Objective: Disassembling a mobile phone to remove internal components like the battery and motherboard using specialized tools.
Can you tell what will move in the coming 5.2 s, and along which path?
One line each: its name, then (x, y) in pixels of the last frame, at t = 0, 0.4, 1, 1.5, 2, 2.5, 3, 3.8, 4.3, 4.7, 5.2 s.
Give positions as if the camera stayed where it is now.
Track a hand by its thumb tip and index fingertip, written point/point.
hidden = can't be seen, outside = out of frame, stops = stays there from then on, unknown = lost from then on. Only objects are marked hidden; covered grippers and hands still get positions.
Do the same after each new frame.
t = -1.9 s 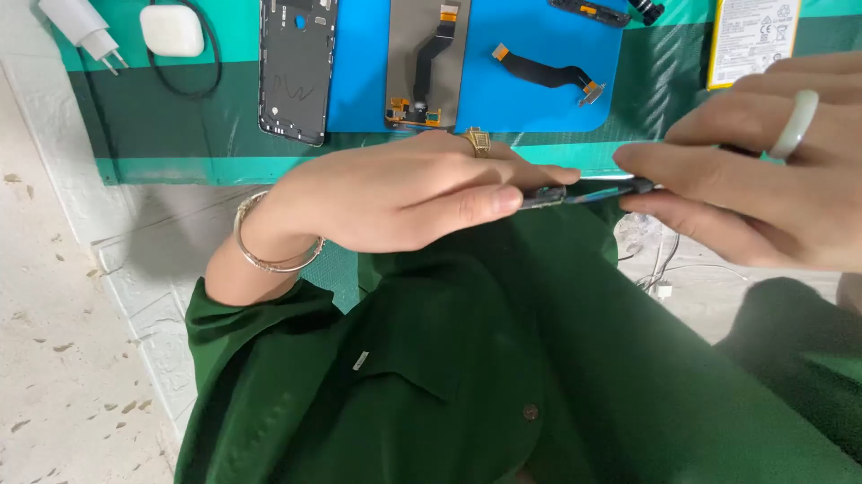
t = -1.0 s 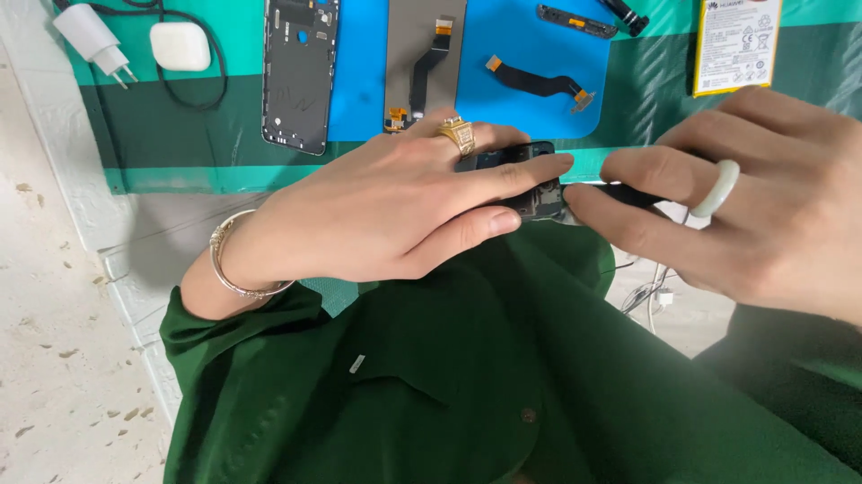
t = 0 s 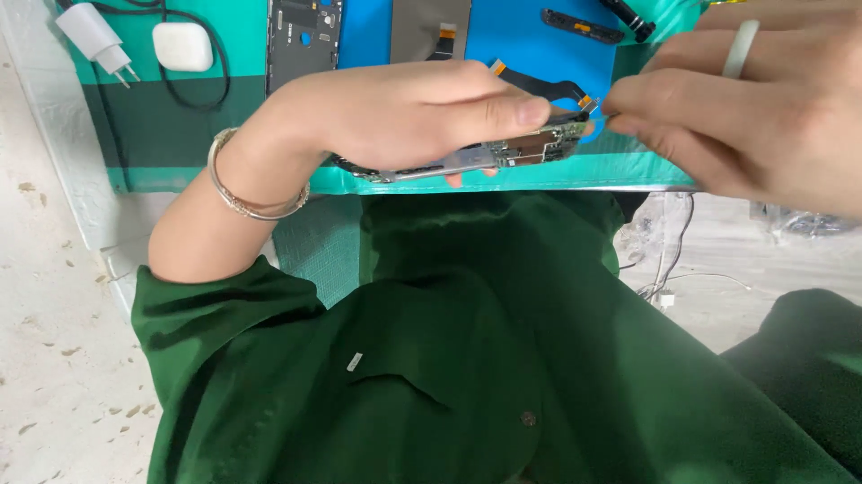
phone chassis with exposed motherboard: (465, 155) (539, 124) (520, 142) (454, 158) (482, 127) (521, 159) (515, 171) (522, 190) (516, 164) (516, 187) (528, 146)
black-handled pry blade: (613, 117) (639, 105) (662, 115) (655, 122) (675, 123) (615, 162) (618, 192) (659, 226) (667, 202) (673, 186) (672, 97)
left hand: (544, 117)/(466, 143) (545, 114)/(504, 150) (536, 129)/(527, 148) (541, 111)/(474, 130) (521, 63)/(562, 116) (508, 84)/(591, 22) (494, 111)/(581, 58) (479, 169)/(620, 29) (484, 169)/(548, 80) (477, 190)/(556, 74) (482, 55)/outside
right hand: (626, 144)/(611, 93) (628, 137)/(605, 92) (646, 144)/(615, 114) (623, 145)/(614, 79) (583, 158)/(621, 14) (500, 169)/(595, 20) (503, 185)/(591, 33) (544, 199)/(627, 71) (544, 171)/(629, 43) (539, 168)/(618, 54) (554, 68)/(582, 30)

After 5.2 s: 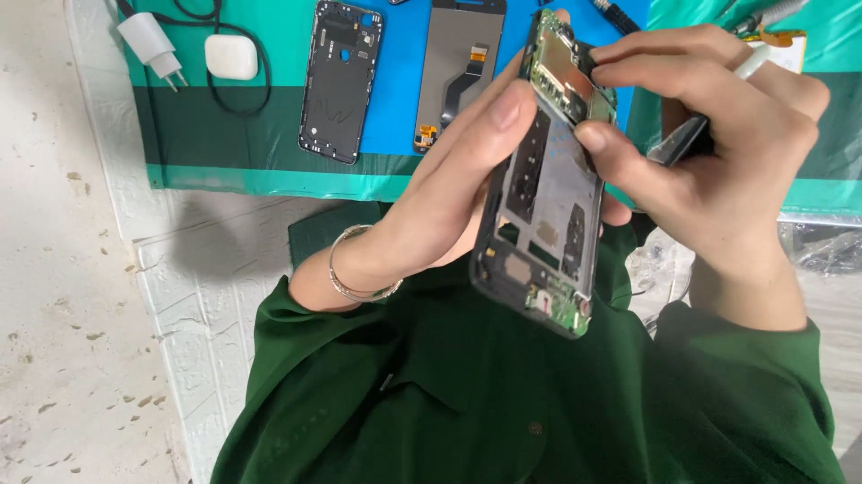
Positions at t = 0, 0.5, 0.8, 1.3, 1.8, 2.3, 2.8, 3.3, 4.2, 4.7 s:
phone chassis with exposed motherboard: (552, 175) (552, 164) (522, 150) (542, 162) (549, 164) (536, 181) (520, 153) (505, 132) (496, 137) (464, 145)
black-handled pry blade: (680, 140) (675, 130) (703, 156) (729, 115) (707, 126) (672, 206) (654, 246) (581, 197) (540, 218) (586, 189)
left hand: (522, 101)/(601, 50) (531, 84)/(598, 26) (478, 66)/(548, 2) (490, 103)/(550, 20) (529, 129)/(541, 14) (502, 182)/(553, 78) (528, 256)/(482, 86) (516, 239)/(440, 102) (522, 251)/(421, 131) (399, 184)/(419, 7)
right hand: (578, 109)/(604, 79) (580, 102)/(601, 73) (583, 139)/(617, 74) (584, 132)/(620, 68) (582, 118)/(616, 88) (576, 219)/(620, 107) (605, 218)/(633, 176) (562, 218)/(583, 142) (536, 227)/(548, 168) (606, 195)/(625, 146)

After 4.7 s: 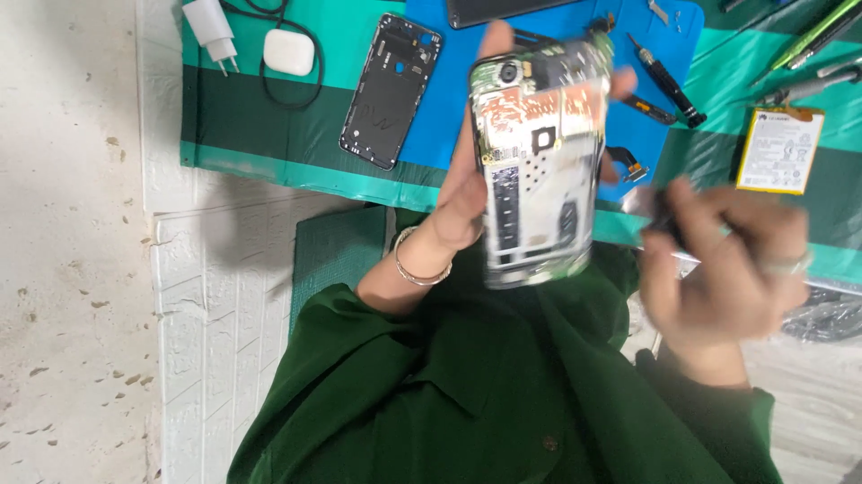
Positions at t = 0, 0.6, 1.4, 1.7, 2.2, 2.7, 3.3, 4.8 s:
phone chassis with exposed motherboard: (539, 164) (556, 204) (531, 169) (478, 142) (502, 146) (512, 164) (515, 183) (560, 207)
black-handled pry blade: (667, 215) (644, 112) (626, 138) (637, 129) stops
black precision screwdriver: (667, 83) (667, 83) (667, 83) (667, 83) (691, 83) (697, 273) (641, 280) (680, 188)
left hand: (480, 190)/(514, 37) (500, 212)/(558, 102) (471, 144)/(545, 93) (416, 122)/(507, 81) (440, 129)/(494, 47) (440, 161)/(502, 77) (446, 173)/(504, 148) (544, 197)/(560, 143)
right hand: (655, 228)/(677, 186) (647, 154)/(659, 89) (607, 146)/(618, 146) (648, 135)/(650, 132) (710, 93)/(714, 86) (724, 290)/(725, 292) (657, 305)/(648, 312) (608, 191)/(622, 196)

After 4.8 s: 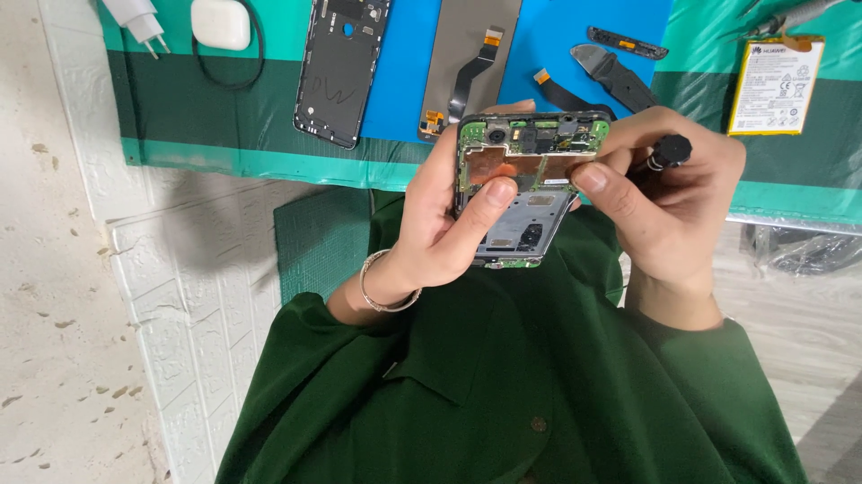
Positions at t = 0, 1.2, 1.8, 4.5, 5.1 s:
phone chassis with exposed motherboard: (528, 188) (531, 189) (542, 184) (599, 89) (599, 89)
right hand: (581, 164)/(598, 168) (604, 170)/(602, 157) (597, 166)/(609, 164) unknown

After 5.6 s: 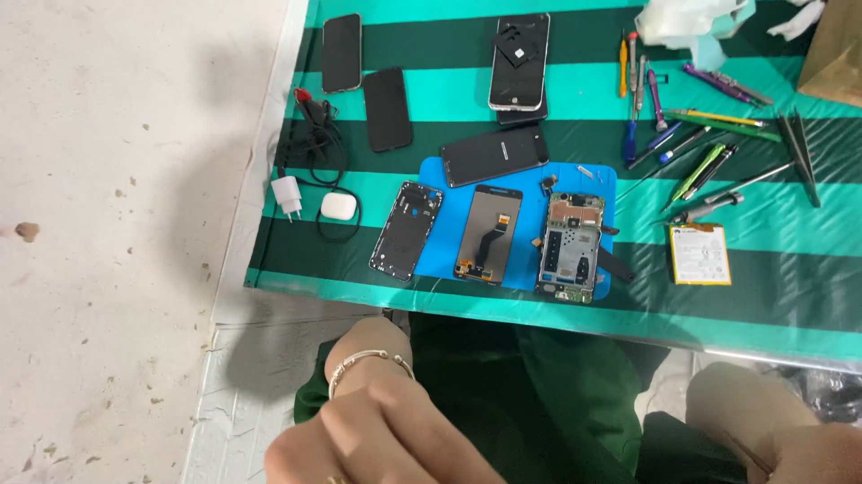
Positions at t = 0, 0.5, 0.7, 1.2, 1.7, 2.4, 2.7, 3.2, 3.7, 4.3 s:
phone chassis with exposed motherboard: (570, 247) (570, 247) (570, 247) (566, 241) (591, 235) (537, 263) (543, 267) (551, 273) (558, 276) (561, 285)
black precision screwdriver: hidden hidden (606, 273) (607, 275) (646, 289) (624, 305) (664, 308) (677, 327) (645, 325) (641, 322)

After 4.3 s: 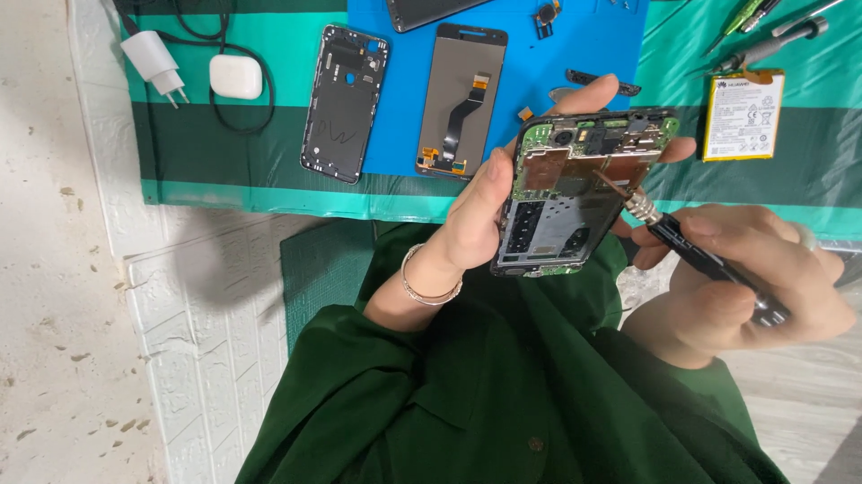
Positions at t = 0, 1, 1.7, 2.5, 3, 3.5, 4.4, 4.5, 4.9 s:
phone chassis with exposed motherboard: (576, 191) (599, 196) (605, 215) (624, 202) (661, 212) (623, 195) (652, 151) (663, 145) (687, 142)
black precision screwdriver: (700, 255) (724, 246) (727, 249) (741, 256) (749, 261) (684, 252) (734, 246) (747, 243) outside
left hand: (503, 160)/(606, 90) (501, 152)/(614, 86) (498, 158)/(611, 89) (532, 165)/(622, 95) (540, 158)/(625, 89) (530, 149)/(622, 82) (582, 195)/(641, 108) (591, 198)/(644, 105) (597, 210)/(647, 115)
right hand: (723, 301)/(700, 227) (758, 270)/(727, 219) (758, 261)/(728, 213) (734, 248)/(731, 214) (734, 250)/(735, 225) (666, 252)/(672, 228) (694, 242)/(729, 211) (708, 240)/(745, 213) (830, 233)/(779, 221)

